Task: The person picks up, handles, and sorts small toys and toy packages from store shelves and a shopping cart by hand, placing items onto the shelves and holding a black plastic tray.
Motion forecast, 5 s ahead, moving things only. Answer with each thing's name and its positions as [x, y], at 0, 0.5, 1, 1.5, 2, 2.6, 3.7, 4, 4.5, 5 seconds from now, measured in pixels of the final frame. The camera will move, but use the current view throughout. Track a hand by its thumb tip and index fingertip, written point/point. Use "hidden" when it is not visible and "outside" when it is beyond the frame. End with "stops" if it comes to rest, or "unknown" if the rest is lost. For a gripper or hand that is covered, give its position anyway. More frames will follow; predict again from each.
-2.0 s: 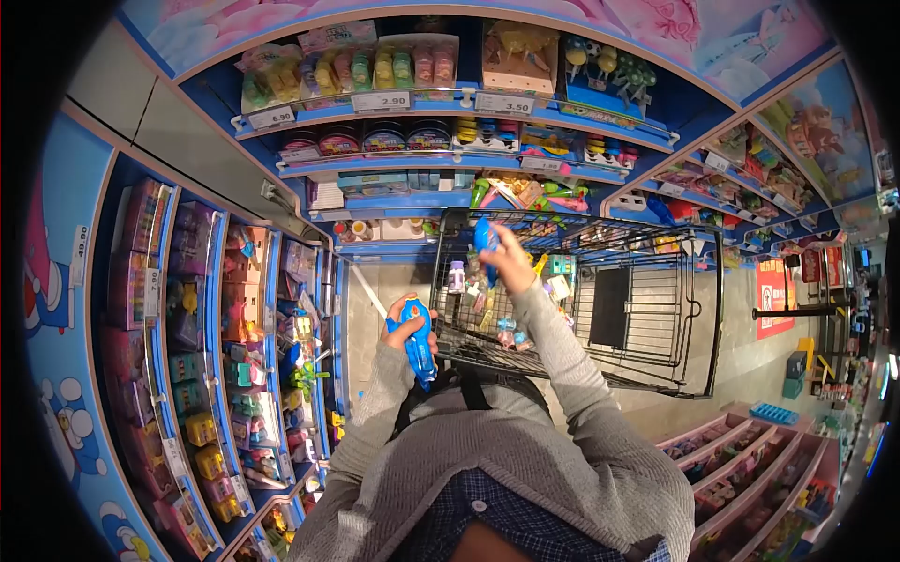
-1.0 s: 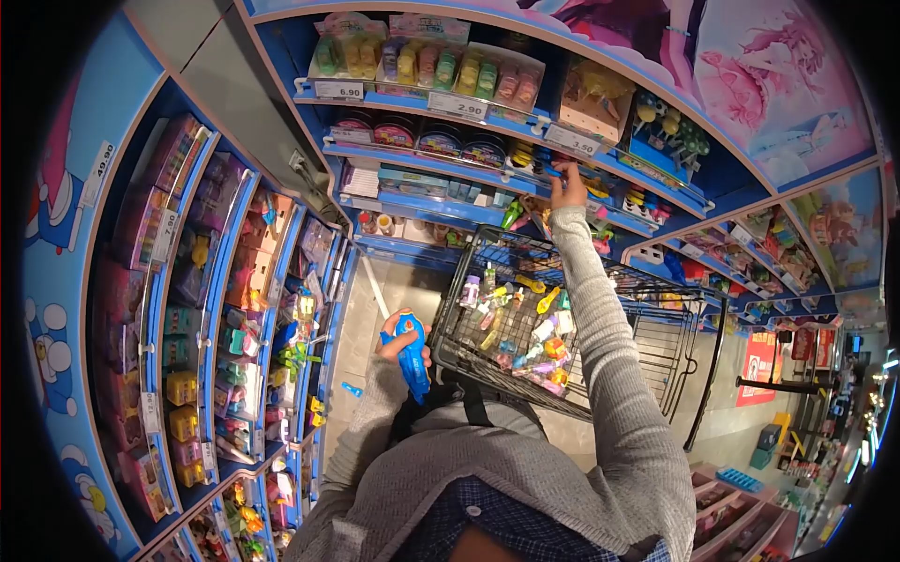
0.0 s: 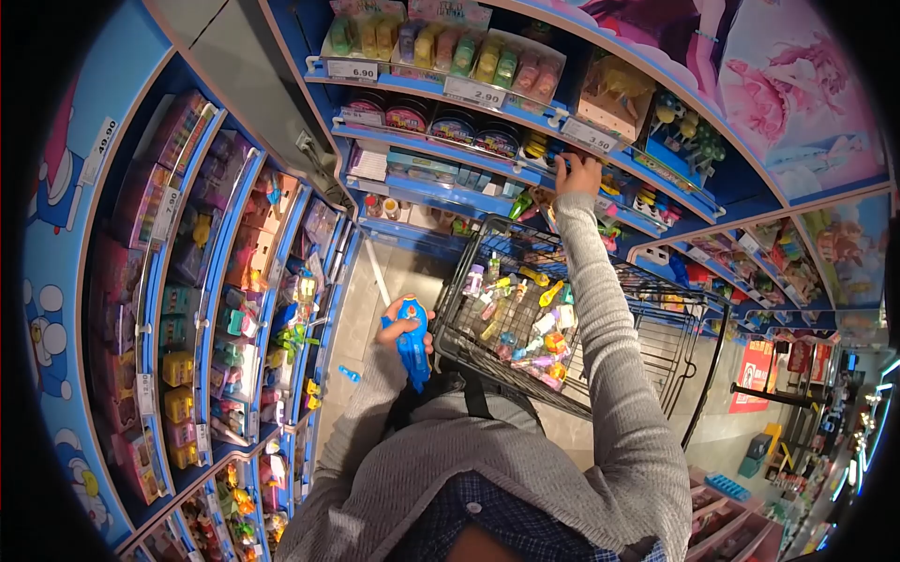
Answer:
blue plastic guitar-shaped toy: [412, 341] [436, 340] [533, 332] [577, 315] [584, 223] [566, 172] [567, 162] [567, 162] [567, 162] hidden
yellow plastic guitar-shaped toy: [405, 311] [423, 318] [494, 345] [425, 346] [432, 343] [405, 363] [461, 350] [475, 359] [557, 194] [536, 165]
blue plastic guitar-shaped toy: hidden [411, 335] [469, 346] [405, 348] [412, 346] [393, 366] [440, 349] [444, 352] [417, 354] [412, 368]
left hand: [412, 321]/[410, 298] [440, 322]/[434, 297] [504, 329]/[496, 310] [428, 322]/[422, 314] [433, 325]/[431, 313] [404, 346]/[401, 330] [473, 354]/[452, 354] [483, 362]/[461, 356] [444, 340]/[424, 344] [390, 327]/[413, 348]
right hand: [561, 161]/[568, 157] [548, 181]/[556, 178] [544, 322]/[541, 310] [593, 311]/[591, 303] [588, 228]/[597, 219] [566, 176]/[569, 166] [468, 345]/[459, 335] [483, 342]/[476, 332] [552, 200]/[562, 194] [537, 167]/[540, 163]

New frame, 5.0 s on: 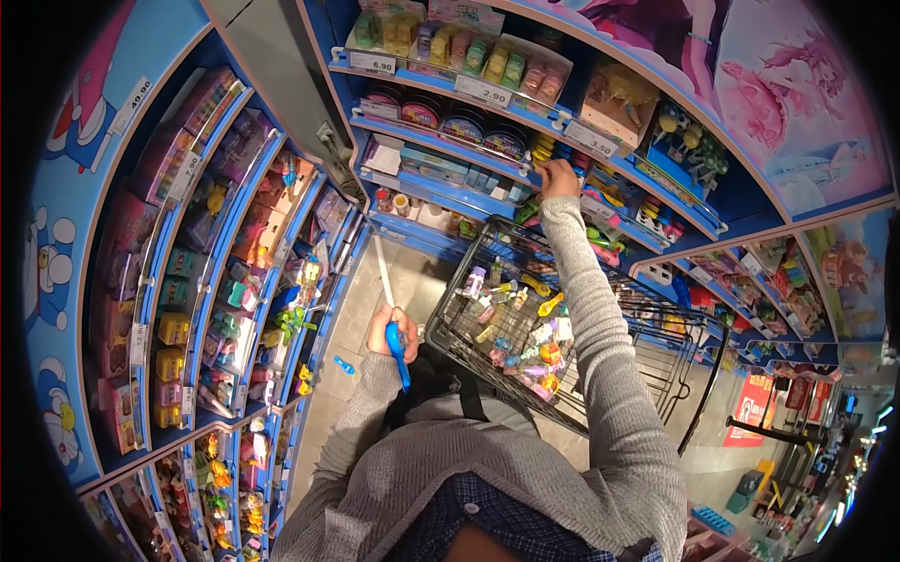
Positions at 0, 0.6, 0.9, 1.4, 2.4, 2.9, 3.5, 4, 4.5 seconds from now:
blue plastic guitar-shaped toy: [398, 351] [419, 345] [431, 338] [450, 337] [563, 166] stops
left hand: [379, 305]/[400, 329] [408, 316]/[414, 312] [420, 318]/[416, 310] [447, 321]/[448, 303] [413, 319]/[419, 311] [400, 322]/[406, 313] [396, 322]/[402, 314] [431, 326]/[424, 305] [447, 304]/[443, 278]
right hand: [540, 169]/[544, 165] [536, 165]/[550, 165] [520, 180]/[530, 179] [474, 328]/[464, 308] [562, 181]/[565, 175] [562, 176]/[567, 174] [528, 258]/[533, 263] [499, 359]/[507, 362] [517, 360]/[523, 361]

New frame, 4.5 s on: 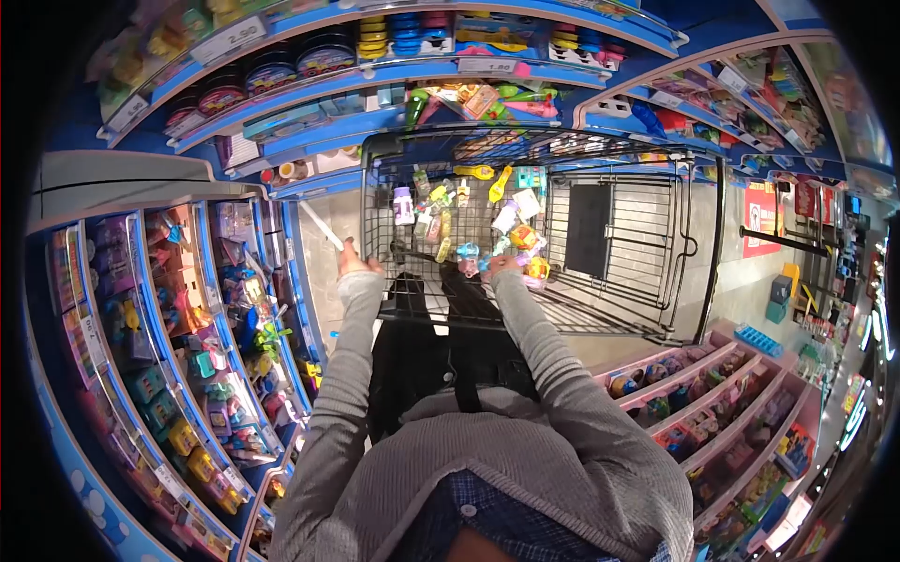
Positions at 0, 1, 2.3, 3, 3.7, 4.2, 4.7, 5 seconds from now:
wrapped toy burger with red label: [523, 237] [526, 234] [451, 281] [481, 349] [616, 479] [631, 473] [700, 426] [731, 405]
wrapped toy burger with red label: [536, 268] hidden [544, 262] [545, 298] [642, 448] [644, 446] [704, 396] [727, 373]
black wire shopping cart: [541, 229] [536, 222] [550, 218] [550, 218] [550, 218] [550, 218] [573, 218] [567, 210]
left hand: [370, 261]/[350, 237] [371, 257]/[350, 239] [428, 281]/[437, 269] [457, 346]/[474, 315] [612, 465]/[612, 446] [641, 460]/[645, 448] [709, 309]/[709, 295] [695, 281]/[694, 261]
right hand: [488, 265]/[495, 263] [513, 242]/[528, 234] [524, 271]/[540, 257] [568, 311]/[540, 282] [647, 465]/[641, 443] [643, 463]/[638, 442] [704, 416]/[695, 396] [737, 386]/[725, 368]

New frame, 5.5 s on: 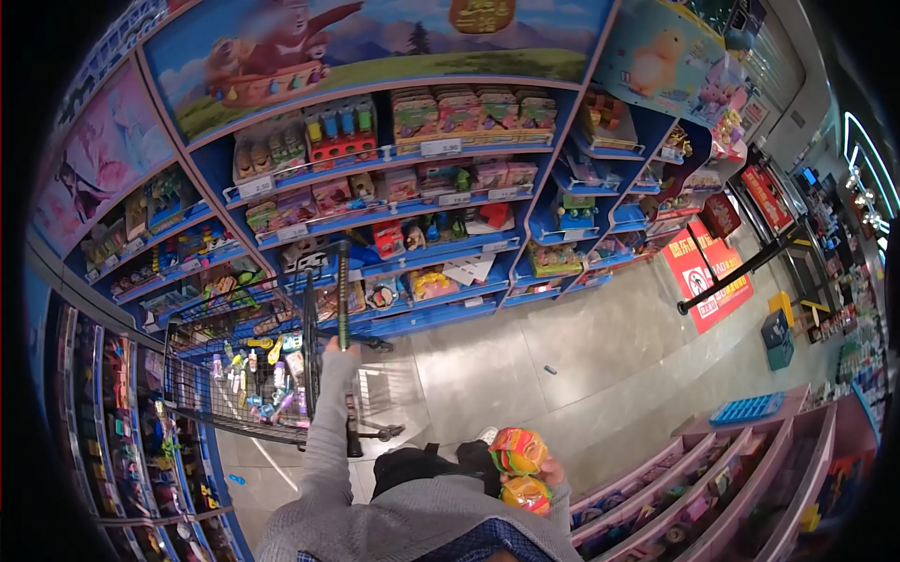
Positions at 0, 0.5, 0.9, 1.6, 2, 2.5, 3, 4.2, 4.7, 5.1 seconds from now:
wrapped toy burger with red label: [525, 496] [609, 440] [627, 343] [687, 311] [717, 309] [711, 301] [703, 291] [619, 230] [589, 244] [591, 237]
wrapped toy burger with red label: [519, 451] [591, 405] [598, 318] [677, 292] [705, 291] [695, 280] [684, 260] [678, 213] [656, 177] [629, 131]
black wire shopping cart: [274, 354] [272, 365] [306, 363] [379, 339] [424, 330] [484, 306] [492, 296] stops
left hand: [355, 347]/[348, 342] [365, 367]/[360, 364] [412, 376]/[410, 379] [500, 332]/[497, 332] [535, 313]/[530, 312] [584, 296]/[571, 276] [671, 285]/[661, 276] [619, 227]/[609, 223] [586, 242]/[577, 238] [592, 236]/[577, 230]
right hand: [545, 467]/[514, 447] [618, 408]/[585, 397] [626, 318]/[588, 306] [696, 291]/[666, 283] [722, 287]/[695, 282] [712, 280]/[690, 277] [698, 262]/[682, 253] [688, 219]/[678, 203] [676, 176]/[653, 168] [640, 129]/[631, 123]

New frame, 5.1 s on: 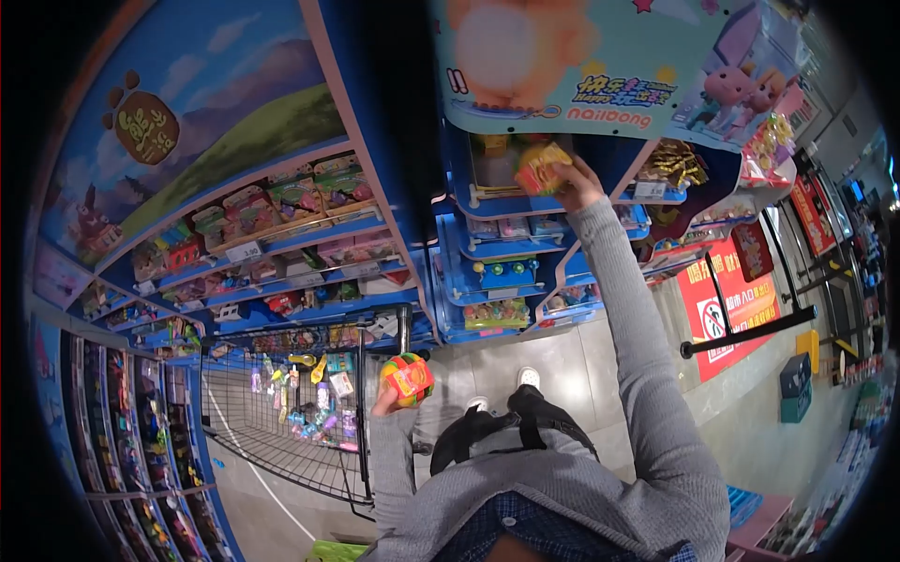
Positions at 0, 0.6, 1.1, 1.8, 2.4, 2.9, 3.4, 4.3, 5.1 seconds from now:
wrapped toy burger with red label: [406, 379] [450, 373] [481, 362] [492, 368] [522, 338] [547, 149] [545, 158] stops
wrapped toy burger with red label: [543, 167] [495, 165] [489, 167] [498, 165] stops
left hand: [388, 390]/[400, 360] [439, 389]/[436, 356] [475, 377]/[468, 345] [475, 380]/[470, 352] [508, 347]/[493, 329] [494, 385]/[486, 367] [483, 392]/[478, 380] [506, 364]/[504, 356] [531, 360]/[531, 354]
right hand: [554, 168]/[553, 149] [500, 158]/[500, 137] [494, 159]/[496, 141] [507, 182]/[513, 154] [534, 360]/[518, 304] [535, 163]/[562, 132] [534, 176]/[541, 150] [618, 430]/[620, 430] [619, 462]/[620, 461]

